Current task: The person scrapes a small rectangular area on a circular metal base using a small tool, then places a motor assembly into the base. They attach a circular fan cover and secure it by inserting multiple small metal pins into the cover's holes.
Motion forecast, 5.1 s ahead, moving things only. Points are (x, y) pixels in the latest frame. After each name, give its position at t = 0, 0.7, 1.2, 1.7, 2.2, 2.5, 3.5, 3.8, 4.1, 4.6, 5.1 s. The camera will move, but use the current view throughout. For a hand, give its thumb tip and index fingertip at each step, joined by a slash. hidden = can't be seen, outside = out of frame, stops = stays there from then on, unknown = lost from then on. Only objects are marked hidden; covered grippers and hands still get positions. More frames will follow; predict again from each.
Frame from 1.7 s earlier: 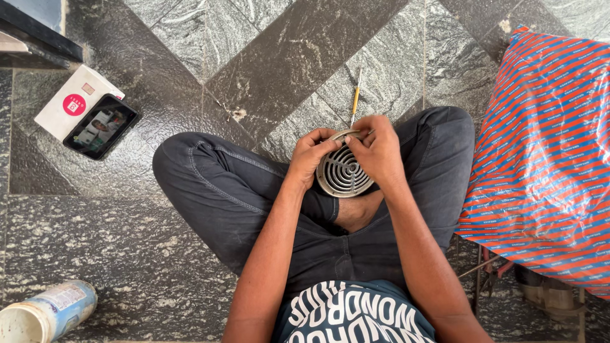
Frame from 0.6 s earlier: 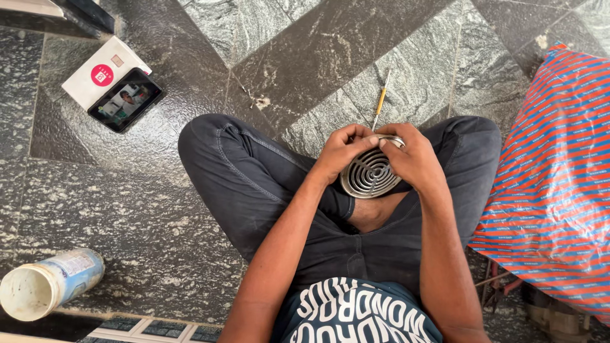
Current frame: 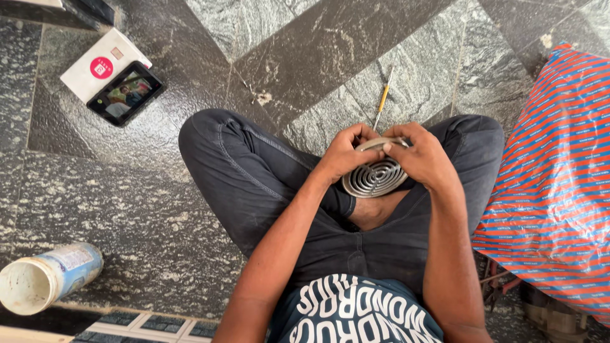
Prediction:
round metal fan cover with motor base: (376, 171) (374, 173) (372, 171) (374, 171) (378, 174) (378, 173) (375, 171) (375, 172) (375, 171) (375, 156) (371, 156)
left hand: (383, 154)/(378, 142) (378, 153)/(374, 145) (360, 140)/(371, 144) (362, 140)/(377, 141) (367, 141)/(379, 145) (376, 140)/(381, 144) (368, 145)/(380, 138) (370, 145)/(378, 139) (370, 145)/(378, 138) (364, 119)/(375, 122) (360, 116)/(369, 125)
right hand: (386, 145)/(388, 134) (383, 149)/(384, 136) (384, 150)/(385, 135) (386, 151)/(388, 137) (393, 159)/(395, 144) (393, 157)/(395, 141) (388, 153)/(391, 137) (387, 156)/(391, 139) (387, 155)/(391, 138) (384, 124)/(384, 116) (381, 123)/(380, 117)

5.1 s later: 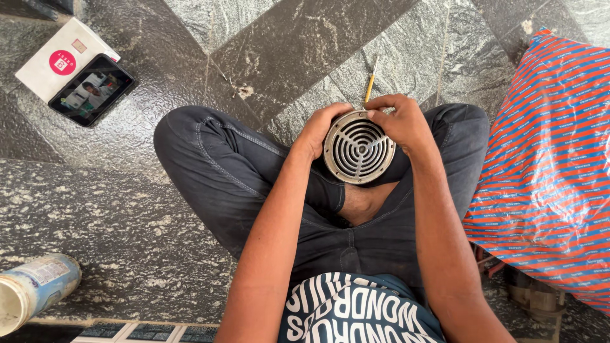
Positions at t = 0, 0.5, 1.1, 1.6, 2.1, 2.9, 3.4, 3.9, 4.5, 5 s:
left hand: (347, 107)/(356, 116) (353, 120)/(359, 117) (350, 124)/(357, 121) (340, 124)/(349, 120) (344, 124)/(349, 119) (348, 122)/(352, 120) (352, 123)/(352, 123) (352, 123)/(355, 122) (353, 119)/(353, 123) (356, 127)/(355, 124)
right hand: (368, 114)/(367, 107) (365, 118)/(370, 112) (414, 116)/(415, 115) (381, 130)/(379, 122) (386, 122)/(386, 109) (364, 125)/(366, 116) (367, 119)/(375, 103) (367, 125)/(364, 116) (363, 123)/(365, 117) (368, 128)/(363, 120)

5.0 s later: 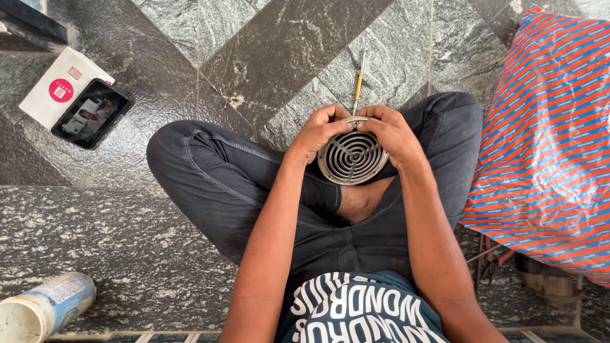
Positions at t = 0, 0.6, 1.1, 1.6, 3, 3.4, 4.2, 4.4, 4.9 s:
round metal fan cover with motor base: (353, 152) (353, 150) (353, 148) (350, 147) (386, 171) (382, 191) (318, 167) (278, 172) (247, 210)
thin yellow-handled screwdriver: (358, 84) (358, 84) (364, 60) (431, 86) (339, 88) (381, 122) (381, 75) (510, 144) (469, 127)
green-handled tool: hidden hidden hidden hidden hidden hidden hidden (508, 122) (442, 127)
left hand: (350, 124)/(349, 122) (351, 122)/(352, 119) (350, 118)/(349, 120) (345, 115)/(345, 118) (392, 186)/(385, 177) (409, 215)/(405, 203) (309, 139)/(309, 130) (256, 139)/(260, 131) (203, 184)/(199, 162)
right hand: (362, 124)/(357, 117) (351, 110)/(366, 105) (384, 79)/(378, 83) (435, 66)/(414, 62) (338, 104)/(338, 99) (389, 135)/(400, 135) (355, 78)/(359, 68) (439, 141)/(445, 126) (447, 130)/(456, 128)

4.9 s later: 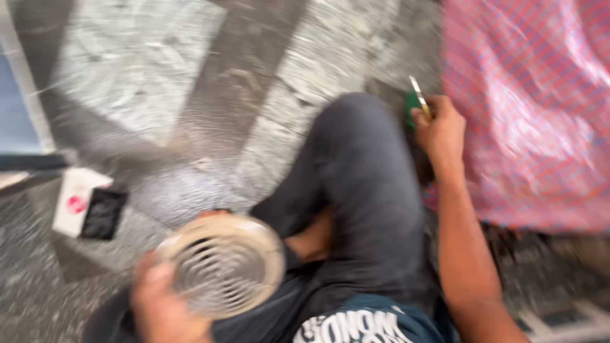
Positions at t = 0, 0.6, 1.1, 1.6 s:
round metal fan cover with motor base: (221, 266) (324, 198) (333, 190) (335, 184)
thin yellow-handled screwdriver: (424, 108) (444, 63) (321, 133) (378, 109)
green-handled tool: (412, 108) (425, 63) (307, 152) (318, 132)
left hand: (171, 261)/(168, 240) (308, 175)/(311, 170) (325, 173)/(319, 163) (327, 159)/(326, 153)
right hand: (417, 109)/(428, 103) (421, 81)/(434, 82) (314, 149)/(320, 138) (378, 97)/(378, 91)

